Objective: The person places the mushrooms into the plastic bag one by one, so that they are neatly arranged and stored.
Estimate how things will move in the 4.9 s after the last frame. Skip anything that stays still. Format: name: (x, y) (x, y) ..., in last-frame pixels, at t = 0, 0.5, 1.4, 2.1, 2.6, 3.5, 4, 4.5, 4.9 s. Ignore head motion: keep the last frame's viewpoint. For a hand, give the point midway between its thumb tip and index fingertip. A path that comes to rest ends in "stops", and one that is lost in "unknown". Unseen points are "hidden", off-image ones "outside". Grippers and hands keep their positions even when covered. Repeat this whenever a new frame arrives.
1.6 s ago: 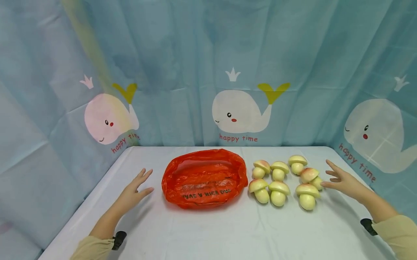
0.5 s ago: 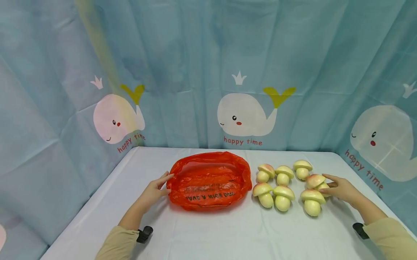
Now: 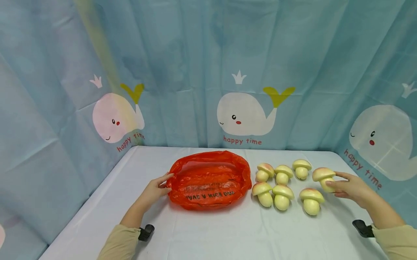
pale yellow toy mushroom: (325, 178) (323, 172) (300, 159) (285, 153) (274, 150) (255, 148) (238, 149) (225, 150) (217, 155)
right hand: (331, 178) (328, 174) (302, 162) (286, 155) (274, 152) (253, 149) (237, 150) (223, 152) (213, 157)

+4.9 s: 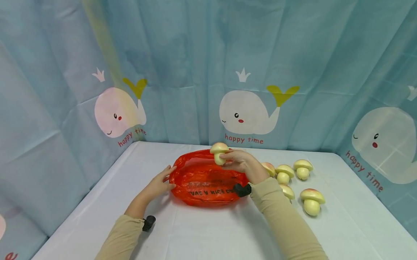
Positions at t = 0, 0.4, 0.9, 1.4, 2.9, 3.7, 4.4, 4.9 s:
pale yellow toy mushroom: (220, 152) (211, 156) (202, 165) (196, 167) stops
right hand: (215, 155) (207, 159) (201, 169) (194, 171) (192, 171) (211, 156) (232, 153) (246, 152)

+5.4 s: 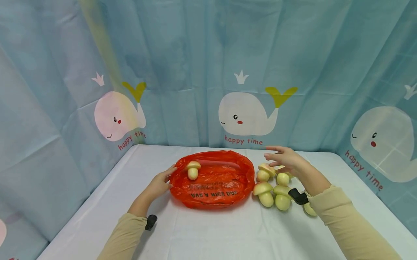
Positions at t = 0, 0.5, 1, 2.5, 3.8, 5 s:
pale yellow toy mushroom: (310, 206) (310, 206) (310, 206) (310, 206) (313, 202) (302, 177)
right hand: (262, 152) (277, 156) (285, 159) (306, 177) (307, 196) (300, 173)

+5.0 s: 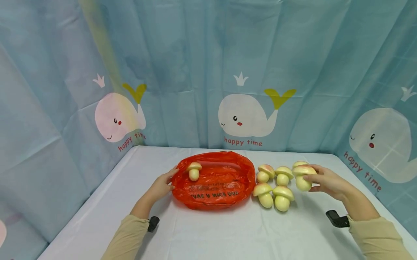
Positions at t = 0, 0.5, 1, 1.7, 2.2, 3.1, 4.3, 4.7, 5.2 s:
pale yellow toy mushroom: (304, 177) (296, 169) (288, 162) (275, 158) (263, 158) (244, 158) (227, 158) (221, 160) (214, 164)
right hand: (300, 173) (291, 167) (285, 164) (271, 159) (258, 159) (239, 161) (223, 161) (217, 163) (212, 167)

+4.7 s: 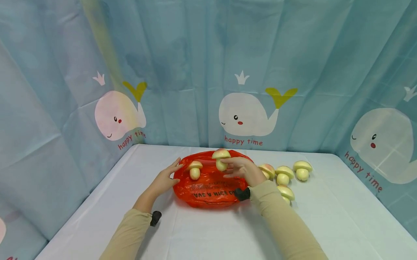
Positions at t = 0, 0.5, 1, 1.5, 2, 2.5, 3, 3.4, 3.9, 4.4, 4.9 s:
pale yellow toy mushroom: (222, 159) (215, 163) (214, 166) stops
right hand: (218, 162) (213, 166) (211, 170) (209, 169) (209, 170) (212, 168) (220, 161) (234, 157) (246, 158) (259, 160) (269, 165)

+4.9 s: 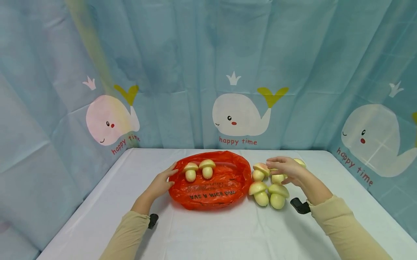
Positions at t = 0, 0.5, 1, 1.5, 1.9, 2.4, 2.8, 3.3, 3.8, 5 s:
pale yellow toy mushroom: (278, 196) (278, 196) (278, 196) (278, 196) (278, 196) (278, 196) (278, 193) (280, 177) (277, 162) (262, 154)
right hand: (264, 164) (269, 169) (272, 176) (274, 182) (273, 186) (273, 188) (274, 185) (277, 169) (277, 157) (259, 150)

